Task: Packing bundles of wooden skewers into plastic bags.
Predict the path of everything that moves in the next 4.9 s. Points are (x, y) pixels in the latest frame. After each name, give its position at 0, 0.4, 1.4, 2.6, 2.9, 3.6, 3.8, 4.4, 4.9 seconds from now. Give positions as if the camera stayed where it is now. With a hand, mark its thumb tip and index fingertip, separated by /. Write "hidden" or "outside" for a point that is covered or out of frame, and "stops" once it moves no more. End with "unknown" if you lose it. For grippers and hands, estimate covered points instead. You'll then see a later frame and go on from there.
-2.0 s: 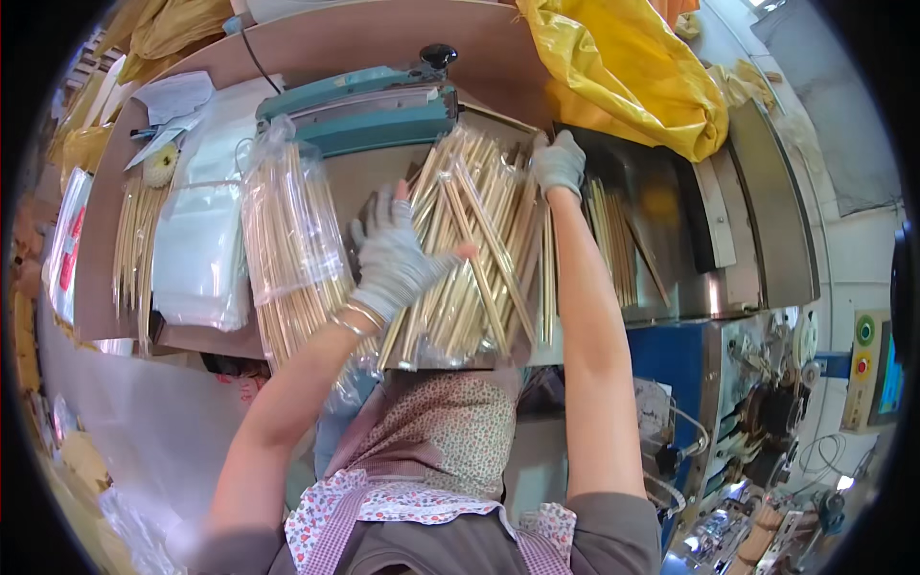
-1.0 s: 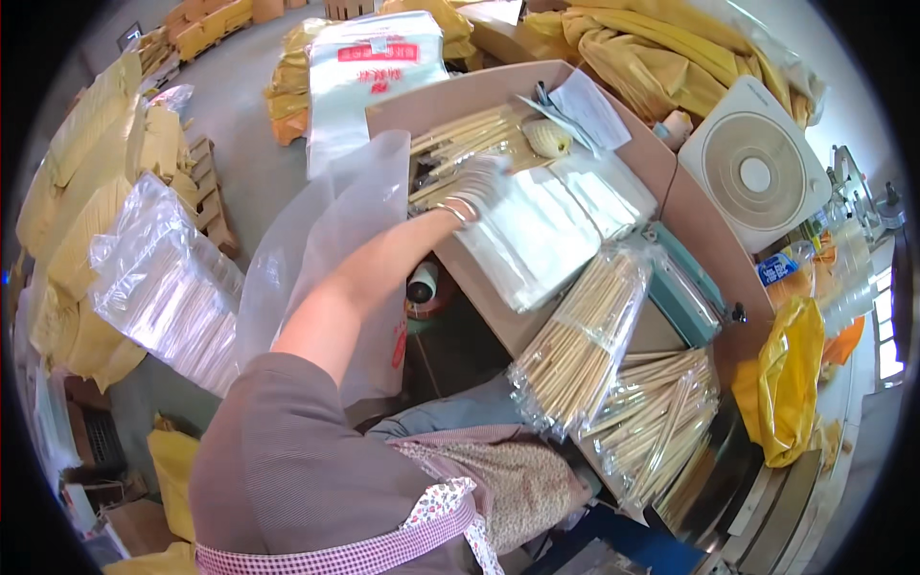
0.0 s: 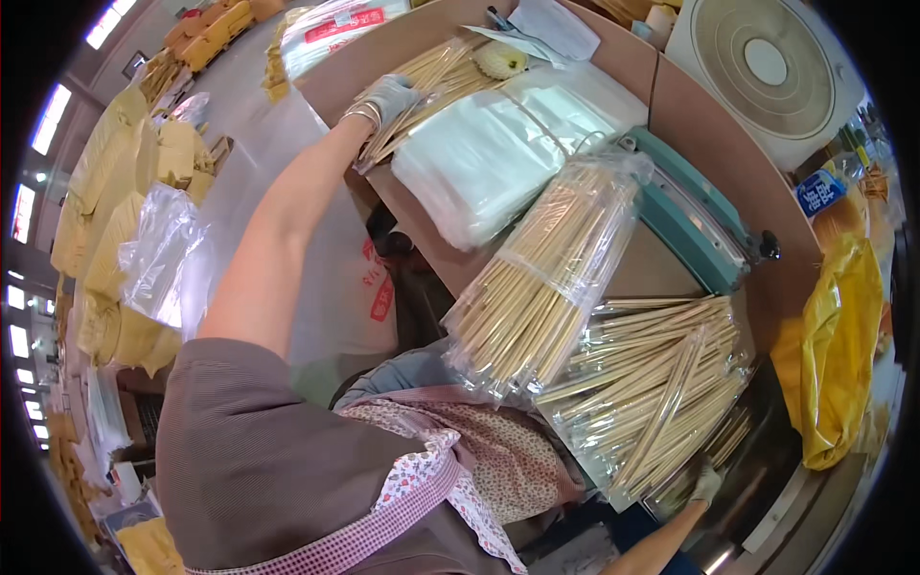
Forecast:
large bundle of wrapped wooden skewers: (650, 391) (650, 391) (653, 388) (634, 371) (660, 377) (708, 440) (624, 466) (436, 484) (462, 486)
handful of wrapped wooden skewers: (712, 453) (725, 432) (673, 432) hidden hidden hidden hidden hidden hidden
a few wrapped wooden skewers: (402, 112) (525, 189) (618, 392) hidden hidden hidden hidden hidden hidden
left hand: (422, 90)/(416, 88) (555, 170)/(569, 181) (681, 381)/(673, 307) (680, 380)/(653, 310) (695, 406)/(716, 333) (640, 480)/(760, 384) (601, 501)/(679, 472) (491, 177)/(495, 163) (553, 218)/(559, 221)
right hand: (707, 454)/(714, 448) (713, 428)/(719, 417) (719, 461)/(730, 473) (699, 359)/(681, 348) (714, 376)/(709, 346) (654, 471)/(777, 447) (637, 484)/(766, 474) (527, 480)/(534, 474) (565, 470)/(563, 464)

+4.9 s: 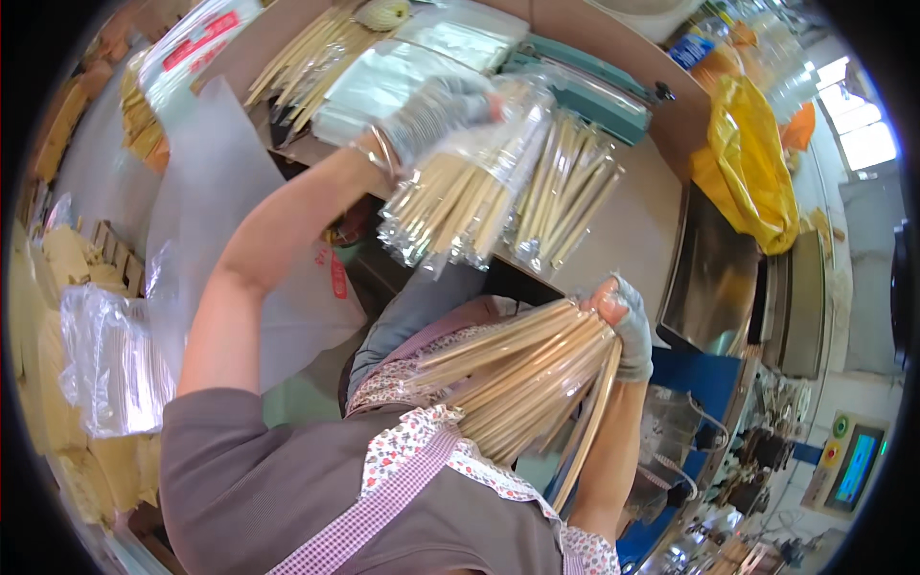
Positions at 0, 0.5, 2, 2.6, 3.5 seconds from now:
large bundle of wrapped wooden skewers: (532, 377) (554, 383) (667, 257) (667, 257) (613, 237)
small clear plastic bag: (482, 144) (529, 225) (674, 235) (674, 235) (631, 202)
small bunch of wrapped wooden skewers: (565, 194) (565, 194) (583, 187) (701, 224) hidden
left hand: (497, 111)/(498, 114) (622, 247)/(616, 257) (596, 176)/(551, 157) (621, 243)/(627, 227) (552, 216)/(550, 209)
right hand: (611, 304)/(601, 306) (624, 323)/(606, 314) (562, 217)/(595, 216) (652, 260)/(675, 243) (641, 278)/(655, 251)

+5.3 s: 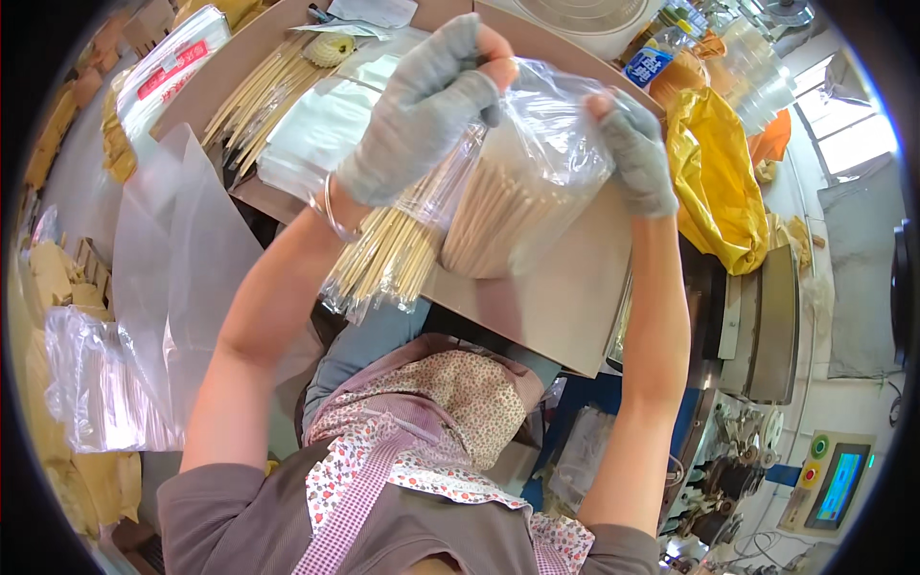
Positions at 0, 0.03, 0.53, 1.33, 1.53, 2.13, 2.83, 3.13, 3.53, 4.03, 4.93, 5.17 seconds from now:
large bundle of wrapped wooden skewers: (515, 204) (513, 198) (539, 194) (513, 177) (524, 183) (470, 280) (212, 404) (171, 388) (192, 348) hidden hidden hidden
small clear plastic bag: (529, 170) (527, 166) (546, 176) (514, 175) (526, 181) (496, 249) (234, 407) (192, 384) (191, 347) hidden hidden hidden
teal heat sealer: (538, 121) (538, 121) (538, 121) (521, 101) (531, 104) (532, 111) (533, 120) stops
large translucent plastic sack: (187, 273) (187, 273) (187, 273) (187, 273) (187, 273) (187, 273) (213, 325) (191, 312) (192, 330) (203, 315) stops
large bundle of wrapped wooden skewers: (676, 320) (676, 320) (676, 320) (676, 320) (676, 320) (676, 320) (676, 320) (676, 320) (676, 320) (652, 299) (534, 260) (509, 265)
left hand: (516, 87)/(506, 64) (509, 90)/(500, 67) (552, 179)/(549, 160) (526, 157)/(526, 163) (530, 154)/(531, 162) (331, 210)/(291, 160) (139, 301)/(144, 294) (128, 318)/(135, 323) (103, 329)/(101, 316) (170, 157)/(169, 138) (580, 231)/(519, 199) (546, 230)/(532, 227)
right hand: (603, 111)/(591, 103) (604, 113)/(596, 115) (635, 107)/(629, 112) (616, 118)/(608, 121) (616, 120)/(614, 123) (591, 264)/(575, 190) (293, 353)/(271, 336) (224, 328)/(219, 303) (232, 339)/(223, 331) (669, 289)/(697, 308) (571, 229)/(574, 249) (548, 222)/(516, 235)

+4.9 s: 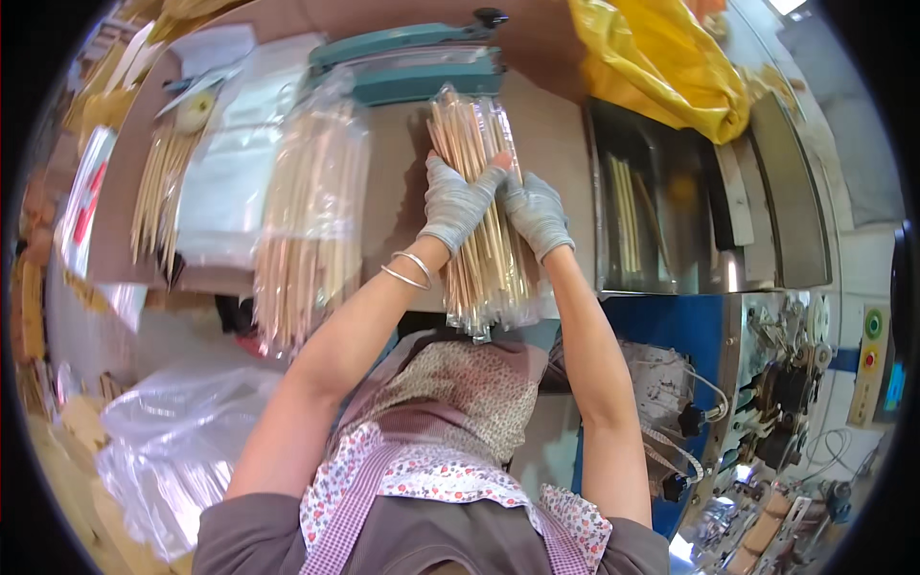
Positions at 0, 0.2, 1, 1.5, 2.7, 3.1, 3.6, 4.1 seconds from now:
large bundle of wrapped wooden skewers: (482, 213) (449, 234) (495, 156) (441, 432) (442, 428) (440, 398) (460, 371) (432, 205)
small clear plastic bag: hidden hidden hidden hidden (393, 245) (313, 299) (412, 313) (431, 175)
left hand: (507, 165)/(432, 157) (449, 189)/(452, 183) (482, 253)/(459, 94) (456, 414)/(412, 346) (492, 297)/(495, 291) (445, 257)/(450, 258) (447, 414)/(444, 409) (402, 201)/(385, 198)
right hand: (498, 166)/(518, 183) (456, 174)/(438, 200) (439, 213)/(503, 115) (429, 345)/(435, 325) (494, 386)/(491, 362) (466, 312)/(443, 283) (467, 388)/(479, 329) (511, 175)/(517, 160)

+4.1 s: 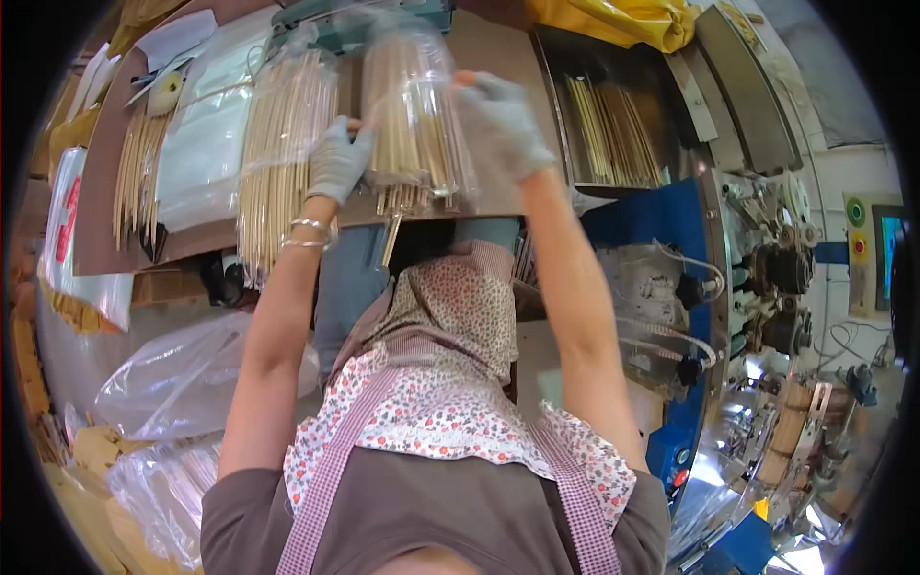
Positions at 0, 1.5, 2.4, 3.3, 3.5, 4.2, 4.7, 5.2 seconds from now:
large bundle of wrapped wooden skewers: (413, 126) (418, 124) (418, 124) (405, 225) (435, 265) (450, 47) (333, 68) (361, 20)
small clear plastic bag: (410, 93) (418, 56) (384, 77) (399, 211) (428, 244) (442, 43) (336, 57) (362, 11)
handful of wrapped wooden skewers: (611, 132) (478, 119) (439, 132) hidden hidden hidden hidden hidden
left hand: (383, 124)/(366, 126) (467, 95)/(471, 92) (387, 99)/(386, 104) (357, 315)/(358, 312) (369, 360)/(362, 357) outside outside outside
right hand: (485, 86)/(489, 76) (490, 165)/(522, 127) (512, 178)/(493, 146) (465, 298)/(459, 292) (480, 343)/(482, 338) (449, 97)/(495, 64) unknown

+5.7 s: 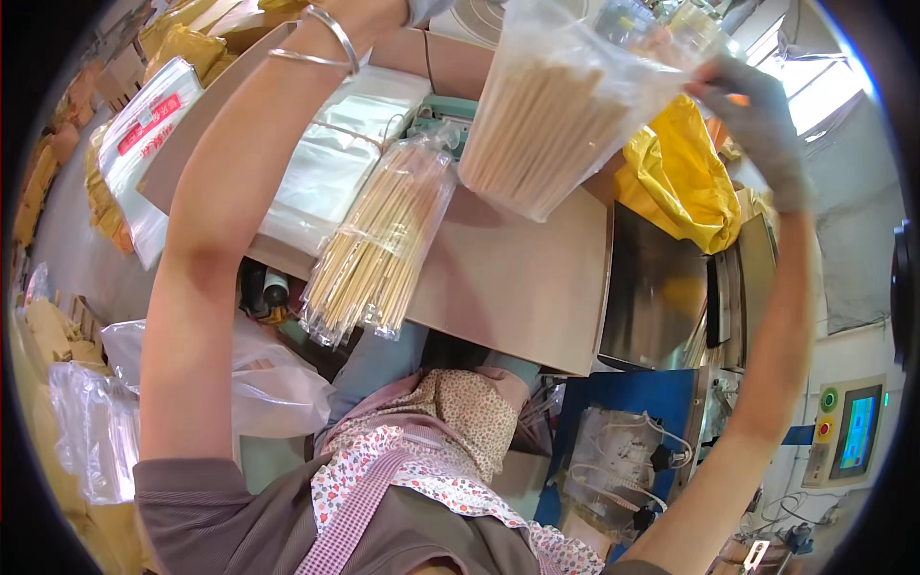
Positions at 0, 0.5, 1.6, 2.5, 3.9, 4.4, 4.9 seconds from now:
teal heat sealer: (448, 118) (448, 118) (482, 96) (477, 134) stops
large translucent plastic sack: (252, 377) (252, 377) (252, 377) (252, 377) (200, 419) (192, 415) (208, 346)
large bundle of wrapped wooden skewers: (539, 137) (496, 208) (498, 215) (486, 244) (262, 312) (223, 401) (226, 354)
small clear plastic bag: (553, 112) (508, 183) (500, 192) (483, 231) (261, 308) (222, 401) (226, 354)
left hand: outside (508, 72)/(512, 66) (510, 172)/(511, 172) (497, 189)/(498, 190) (148, 404)/(136, 401) (113, 439)/(114, 428) (157, 316)/(149, 300)
right hand: (697, 91)/(701, 85) (591, 178)/(614, 98) (567, 62)/(561, 65) (535, 213)/(526, 212) (309, 345)/(305, 315) (259, 402)/(257, 391) (347, 350)/(336, 338)

